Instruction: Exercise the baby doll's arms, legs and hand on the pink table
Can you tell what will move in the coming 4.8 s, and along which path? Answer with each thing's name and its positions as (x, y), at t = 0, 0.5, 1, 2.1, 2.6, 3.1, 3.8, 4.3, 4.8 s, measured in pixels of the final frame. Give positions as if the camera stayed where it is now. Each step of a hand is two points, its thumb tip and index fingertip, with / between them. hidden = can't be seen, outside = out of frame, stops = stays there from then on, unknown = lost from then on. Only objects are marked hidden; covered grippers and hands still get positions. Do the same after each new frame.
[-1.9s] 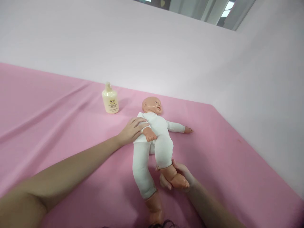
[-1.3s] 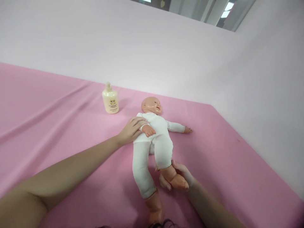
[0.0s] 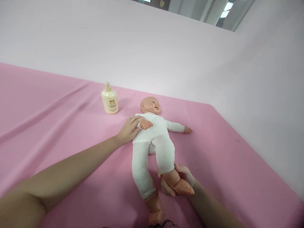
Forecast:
baby doll with white cloth body: (152, 137) (152, 139) (152, 137) (152, 137) (152, 137) (152, 137) (152, 140) (145, 148) (145, 140)
left hand: (141, 127)/(145, 120) (143, 131)/(149, 126) (140, 125)/(143, 117) (135, 117)/(133, 112) (135, 119)/(132, 111) (140, 124)/(145, 124) (137, 147)/(147, 152) outside/(132, 214) (106, 164)/(119, 181)
right hand: (174, 162)/(158, 176) (172, 153)/(160, 168) (174, 165)/(157, 179) (177, 161)/(157, 180) (176, 157)/(157, 166) (166, 163)/(160, 154) (175, 155)/(173, 151) (185, 133)/(171, 136) (177, 125)/(174, 121)

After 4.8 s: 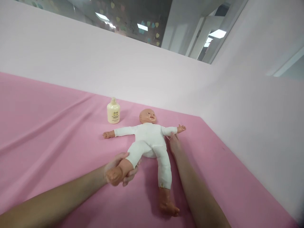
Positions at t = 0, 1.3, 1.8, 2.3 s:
left hand: (129, 153)/(137, 163) (133, 172)/(144, 171) (142, 169)/(151, 174) (133, 181)/(147, 180)
right hand: (171, 131)/(169, 129) (166, 131)/(168, 126) (161, 135)/(162, 128) (167, 131)/(169, 127)

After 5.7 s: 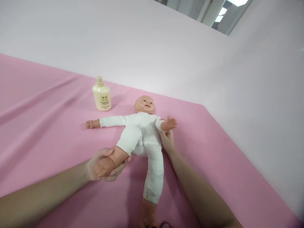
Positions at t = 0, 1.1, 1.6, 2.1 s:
left hand: (114, 149)/(126, 161) (115, 157)/(128, 166) unknown
right hand: (159, 128)/(159, 121) (157, 128)/(157, 122) (166, 123)/(165, 118) (161, 126)/(161, 120)

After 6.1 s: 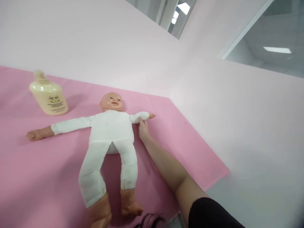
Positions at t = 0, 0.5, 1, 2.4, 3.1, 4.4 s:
right hand: (140, 116)/(138, 114) (138, 117)/(138, 113) (138, 116)/(140, 111) (137, 119)/(131, 114) (126, 124)/(130, 113) (132, 122)/(132, 118)

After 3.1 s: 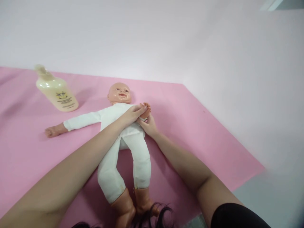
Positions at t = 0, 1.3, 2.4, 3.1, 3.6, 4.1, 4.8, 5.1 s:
left hand: (148, 106)/(150, 112) (150, 115)/(151, 112) (152, 112)/(152, 113) (152, 113)/(152, 114) (152, 117)/(153, 113) (150, 108)/(153, 113) (153, 114)/(153, 114) (152, 118)/(153, 113)
right hand: (135, 117)/(138, 105) (141, 115)/(142, 110) (143, 113)/(142, 111) (146, 111)/(142, 111) (140, 115)/(140, 115) (142, 113)/(142, 115) (139, 116)/(140, 115) (139, 116)/(141, 117)

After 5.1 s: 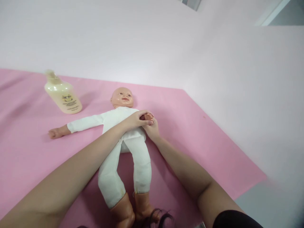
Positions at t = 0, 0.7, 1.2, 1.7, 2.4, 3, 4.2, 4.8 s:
left hand: (154, 123)/(154, 118) (151, 120)/(152, 116) (152, 117)/(151, 115) (147, 108)/(149, 115) (151, 113)/(150, 114) (152, 115)/(151, 114) (151, 113)/(151, 116) (152, 121)/(151, 117)
right hand: (140, 120)/(142, 121) (138, 121)/(140, 115) (137, 121)/(141, 111) (142, 117)/(142, 109) (139, 119)/(141, 112) (145, 116)/(143, 110) (155, 114)/(145, 110) (153, 115)/(143, 111)

